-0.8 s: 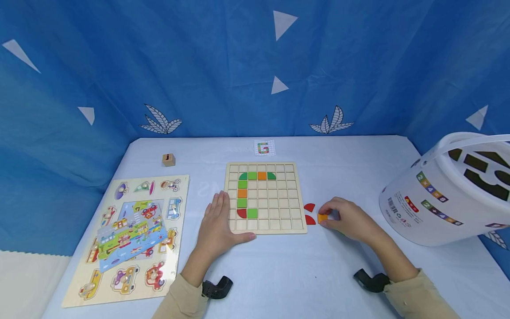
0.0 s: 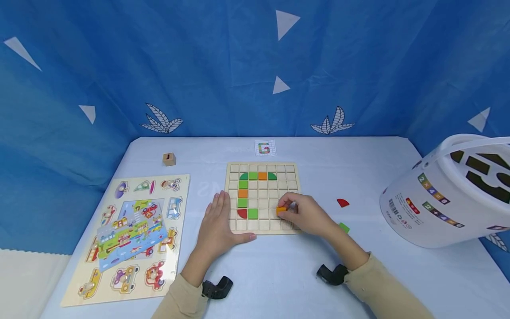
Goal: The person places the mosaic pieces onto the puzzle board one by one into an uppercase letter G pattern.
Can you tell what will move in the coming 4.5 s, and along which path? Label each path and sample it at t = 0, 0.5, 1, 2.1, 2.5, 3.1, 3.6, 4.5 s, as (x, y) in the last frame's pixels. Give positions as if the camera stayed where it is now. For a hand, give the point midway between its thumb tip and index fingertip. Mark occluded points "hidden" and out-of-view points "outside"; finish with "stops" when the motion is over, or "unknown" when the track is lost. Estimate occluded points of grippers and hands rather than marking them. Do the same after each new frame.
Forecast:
orange square tile: (281, 210) (264, 212) stops
red quarter-circle tile: (310, 208) (310, 208) (310, 208) (310, 208) (312, 208) (315, 209) (315, 205) (274, 212)
right hand: (278, 215) (261, 217) (261, 219) (309, 210) (310, 212) (314, 213) (312, 209) (271, 216)

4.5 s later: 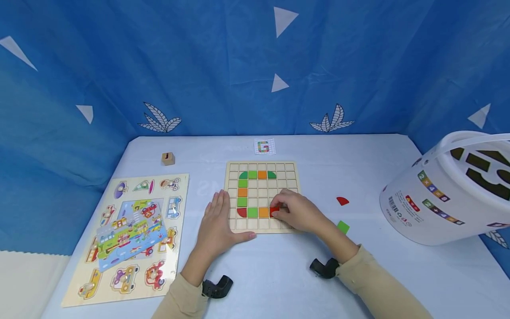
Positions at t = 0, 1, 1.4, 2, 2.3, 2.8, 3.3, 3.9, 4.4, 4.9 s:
light green square tile: (343, 227) (343, 227) (343, 227) (343, 227) (343, 227) (338, 219) (303, 203) (274, 201) stops
right hand: (271, 215) (270, 214) (272, 215) (324, 220) (340, 232) (336, 223) (302, 205) (272, 204) (272, 205) (304, 199)

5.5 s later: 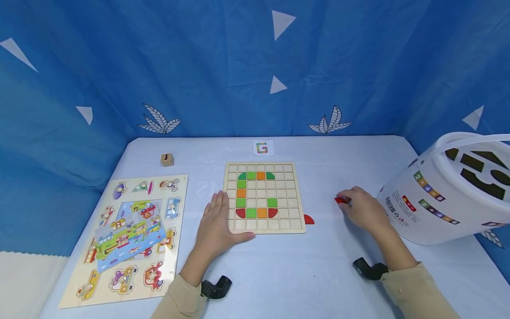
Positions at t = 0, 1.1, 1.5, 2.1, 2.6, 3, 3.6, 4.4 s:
red quarter-circle tile: (340, 200) (278, 192) (272, 190) stops
red quarter-circle tile: (308, 220) (308, 220) (308, 220) (308, 220) (308, 220) (309, 220) (313, 212) (313, 209)
right hand: (340, 203) (275, 195) (268, 194) (268, 197) (275, 193) (301, 211) (314, 215) (314, 214)

